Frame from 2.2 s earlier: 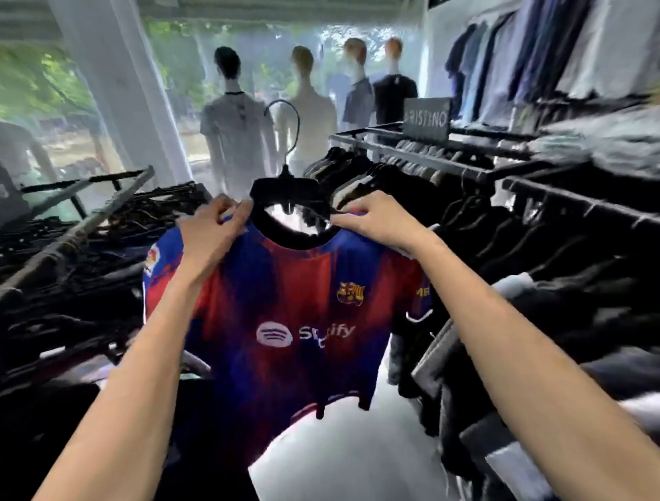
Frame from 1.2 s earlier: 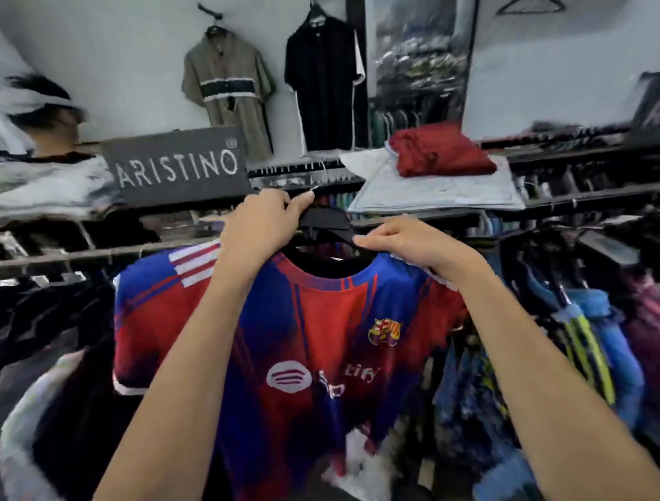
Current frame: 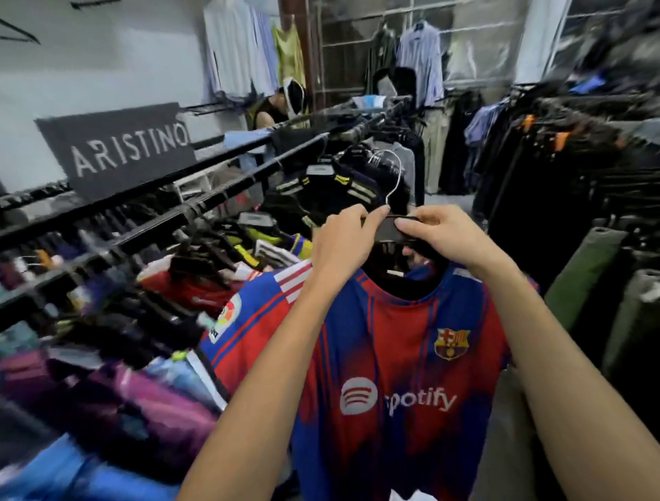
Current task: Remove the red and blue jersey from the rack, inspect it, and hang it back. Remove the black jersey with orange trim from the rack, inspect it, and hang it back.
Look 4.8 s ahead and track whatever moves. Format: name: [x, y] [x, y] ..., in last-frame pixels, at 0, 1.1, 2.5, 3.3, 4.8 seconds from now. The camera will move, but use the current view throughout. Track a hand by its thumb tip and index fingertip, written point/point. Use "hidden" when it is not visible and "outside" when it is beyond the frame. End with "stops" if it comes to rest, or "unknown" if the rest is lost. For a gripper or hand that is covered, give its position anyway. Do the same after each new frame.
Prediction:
red and blue jersey: [392, 387] [423, 197] [329, 204] hidden hidden
left hand: [387, 205]/[366, 235] [398, 147]/[395, 160] [413, 156]/[406, 149] outside unknown
right hand: [396, 223]/[399, 235] [405, 154]/[406, 158] [419, 155]/[420, 146] outside unknown

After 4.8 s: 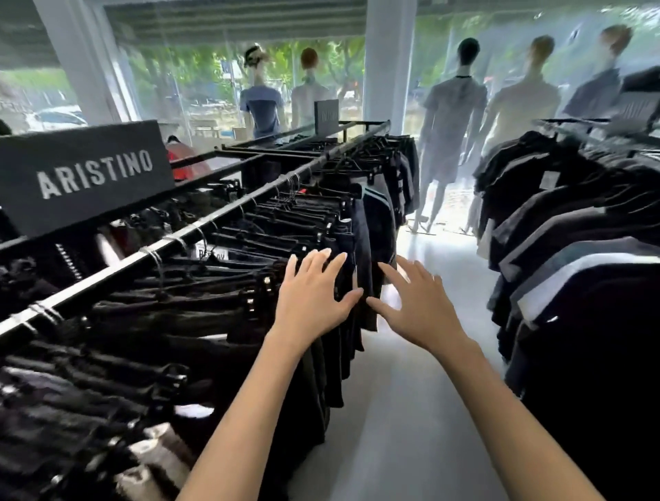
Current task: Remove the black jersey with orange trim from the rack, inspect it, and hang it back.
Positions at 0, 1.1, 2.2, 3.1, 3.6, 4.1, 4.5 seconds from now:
black jersey with orange trim: hidden [371, 198] [363, 221] [369, 210] [389, 190] [409, 173] [416, 165]
left hand: [359, 288]/[340, 251] [401, 196]/[385, 191] [352, 182]/[348, 189] [359, 170]/[365, 177] [389, 141]/[392, 147] [398, 146]/[402, 153] [413, 143]/[410, 157]
right hand: [370, 296]/[382, 261] [415, 198]/[418, 186] [358, 190]/[355, 187] [366, 174]/[362, 174] [393, 143]/[391, 147] [420, 121]/[420, 128] [433, 110]/[433, 112]

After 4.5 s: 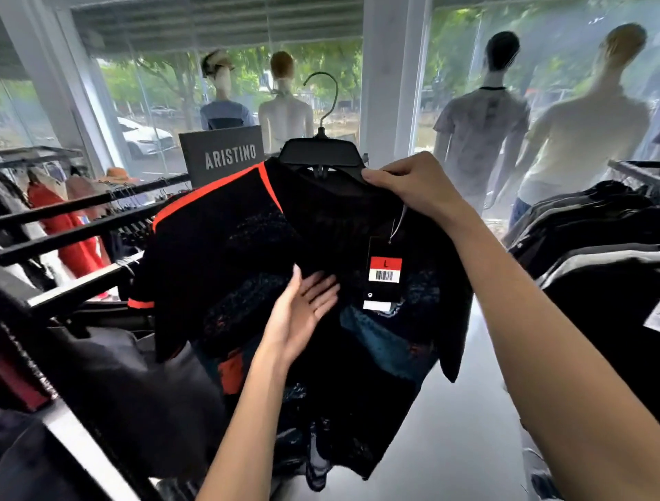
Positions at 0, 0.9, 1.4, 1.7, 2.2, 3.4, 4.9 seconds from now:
black jersey with orange trim: [320, 315] [358, 308] [390, 345] [397, 354] outside hidden hidden
left hand: [306, 264]/[325, 276] [323, 166]/[307, 166] [403, 202]/[387, 199] [437, 241]/[430, 243] outside unknown
right hand: [364, 175]/[365, 181] [411, 150]/[412, 165] [473, 210]/[480, 226] [488, 266]/[510, 284] outside unknown

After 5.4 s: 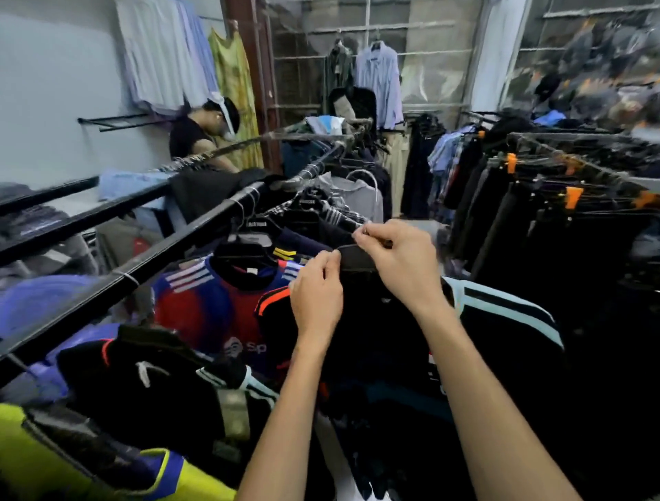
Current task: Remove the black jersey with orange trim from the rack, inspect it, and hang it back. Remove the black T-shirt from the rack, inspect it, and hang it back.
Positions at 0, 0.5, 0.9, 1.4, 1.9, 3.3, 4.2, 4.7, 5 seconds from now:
black jersey with orange trim: [397, 387] [268, 332] [276, 344] [319, 337] hidden hidden hidden hidden hidden
left hand: [334, 253]/[338, 273] [214, 264]/[196, 248] [225, 276]/[194, 266] [172, 285]/[161, 291] unknown
right hand: [357, 235]/[353, 236] [221, 233]/[215, 235] [217, 250]/[210, 251] [187, 241]/[175, 224] unknown

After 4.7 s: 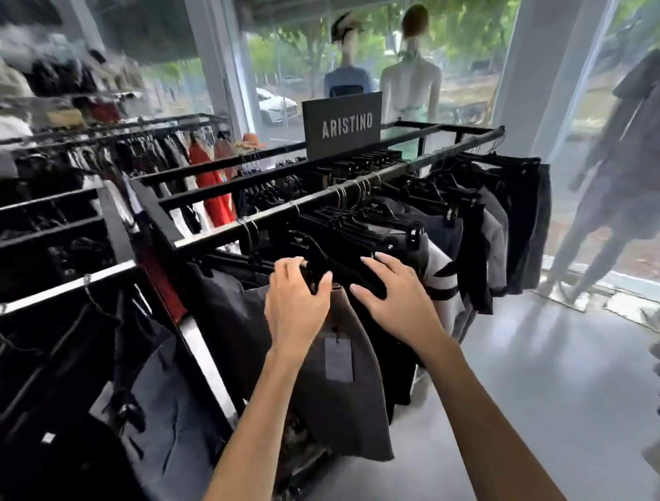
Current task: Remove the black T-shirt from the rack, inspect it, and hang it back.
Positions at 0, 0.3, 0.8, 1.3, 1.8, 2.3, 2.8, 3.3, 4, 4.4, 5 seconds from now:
black T-shirt with small white chest logo: [387, 346] [387, 346] [387, 346] [387, 346] [387, 346] [387, 346] [387, 346] [351, 297] [357, 283] [385, 267] [506, 243]
gray shorts on clip hanger: [320, 377] [321, 379] [288, 390] [298, 386] [289, 384] [262, 379] [300, 346] [290, 325] [290, 325] [290, 325] hidden
gray shorts on clip hanger: hidden hidden [308, 347] [324, 344] [328, 330] [307, 336] [314, 302] [306, 300] [306, 300] [306, 300] hidden
left hand: [329, 273]/[304, 260] [303, 268]/[263, 260] [266, 291]/[255, 266] [264, 290]/[247, 273] [242, 301]/[222, 283] [232, 300]/[214, 284] [243, 251]/[239, 240] [310, 273]/[312, 259] [306, 248]/[304, 239] [342, 221]/[346, 212] [473, 184]/[473, 175]
right hand: [353, 286]/[364, 257] [323, 268]/[315, 261] [267, 286]/[266, 275] [267, 278]/[258, 280] [271, 271]/[257, 275] [244, 277]/[232, 283] [262, 252]/[252, 253] [308, 260]/[305, 258] [327, 242]/[314, 241] [368, 215]/[361, 219] [495, 183]/[477, 181]

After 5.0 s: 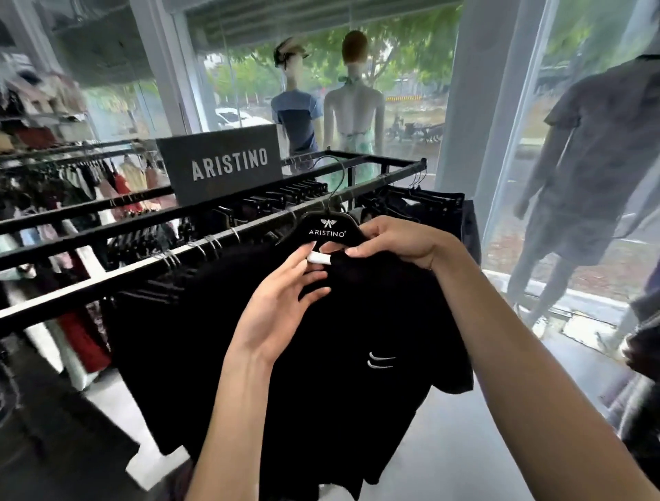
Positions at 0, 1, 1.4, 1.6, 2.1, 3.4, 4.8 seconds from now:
black T-shirt with small white chest logo: [320, 367] [537, 372] [511, 385] [527, 433] outside outside outside
left hand: [306, 263]/[317, 245] [554, 272]/[574, 271] [585, 299]/[603, 313] [624, 344]/[635, 360] outside outside [645, 305]/[626, 271]
right hand: [350, 254]/[331, 249] [568, 292]/[559, 289] [609, 336]/[599, 327] [644, 394]/[629, 376] outside outside outside

